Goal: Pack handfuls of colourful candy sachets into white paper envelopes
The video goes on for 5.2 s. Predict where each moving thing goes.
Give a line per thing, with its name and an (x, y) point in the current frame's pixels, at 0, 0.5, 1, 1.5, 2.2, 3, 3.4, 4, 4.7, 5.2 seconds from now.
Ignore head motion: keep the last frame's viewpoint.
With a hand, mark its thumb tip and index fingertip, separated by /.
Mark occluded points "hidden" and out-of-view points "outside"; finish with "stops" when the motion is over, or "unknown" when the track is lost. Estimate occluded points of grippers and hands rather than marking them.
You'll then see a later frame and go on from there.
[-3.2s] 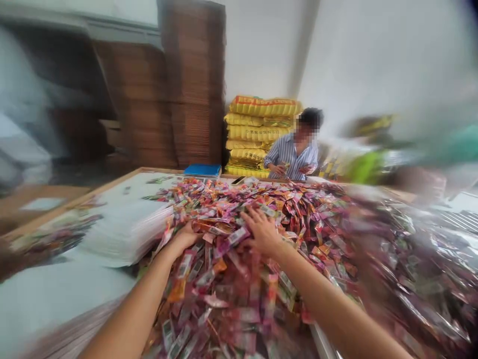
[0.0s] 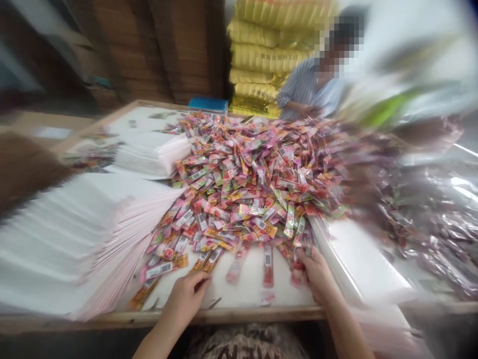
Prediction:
handful of colourful candy sachets: (300, 261) (238, 274) (263, 260) (256, 260) (239, 257) (233, 255) (232, 256) (248, 275) (173, 281) (171, 282)
left hand: (209, 280)/(213, 282) (187, 276)/(191, 278) (209, 275)/(216, 262) (185, 231)/(186, 228) (180, 240)/(191, 228) (213, 242)/(215, 235) (247, 265)/(238, 269) (261, 288)/(255, 274) (187, 262)/(182, 277) (184, 262)/(180, 271)
right hand: (295, 247)/(295, 252) (254, 279)/(241, 270) (253, 266)/(256, 259) (243, 262)/(246, 260) (234, 259)/(230, 252) (232, 238)/(236, 236) (224, 256)/(234, 240) (288, 259)/(286, 253) (264, 221)/(263, 222) (277, 227)/(273, 225)

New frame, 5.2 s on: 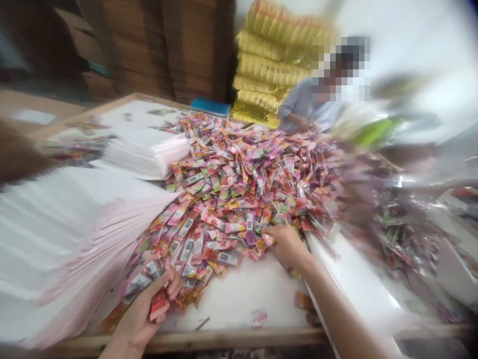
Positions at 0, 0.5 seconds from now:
right hand: (276, 240)/(271, 238) (271, 248)/(269, 249)

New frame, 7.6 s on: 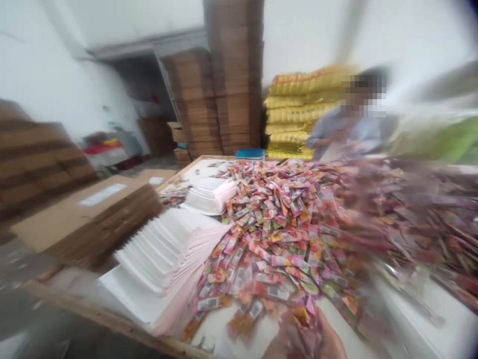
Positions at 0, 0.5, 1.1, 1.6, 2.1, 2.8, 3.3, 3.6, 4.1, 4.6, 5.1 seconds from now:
handful of colourful candy sachets: (302, 329) (333, 316) (369, 302) (329, 322) (335, 314) (341, 308) (340, 315) (340, 321) (339, 329) (342, 355) outside
white paper envelope: hidden (209, 237) (280, 286) (284, 266) (282, 270) (330, 258) (327, 278) (312, 259) (317, 278) (324, 297) outside
left hand: (303, 328)/(307, 325) (220, 221)/(216, 221) (315, 320)/(316, 312) (314, 285)/(315, 293) (322, 290)/(330, 291) (342, 303)/(337, 298) (324, 326)/(326, 334) (325, 327)/(319, 311) (334, 344)/(323, 309) outside/(327, 320) outside

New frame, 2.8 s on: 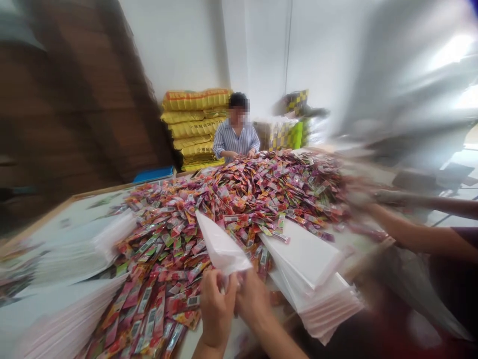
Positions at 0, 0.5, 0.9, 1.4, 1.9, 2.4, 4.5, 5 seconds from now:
handful of colourful candy sachets: (238, 284) (235, 291) (233, 296) (231, 304) (225, 324) outside hidden hidden
white paper envelope: (223, 249) (224, 267) (213, 259) (214, 273) (212, 287) (224, 336) hidden (226, 346)
left hand: (231, 280)/(227, 279) (224, 310)/(227, 316) (227, 310)/(225, 300) (230, 319)/(226, 296) (230, 335)/(222, 304) outside outside/(225, 358) outside

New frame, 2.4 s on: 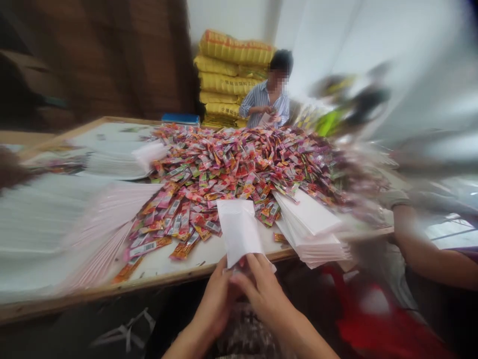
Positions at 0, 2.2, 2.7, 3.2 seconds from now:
white paper envelope: (241, 232) hidden (238, 243) (237, 244)
left hand: (244, 269)/(242, 249) (235, 252)/(240, 245) (224, 261)/(246, 258) (225, 275)/(242, 264)

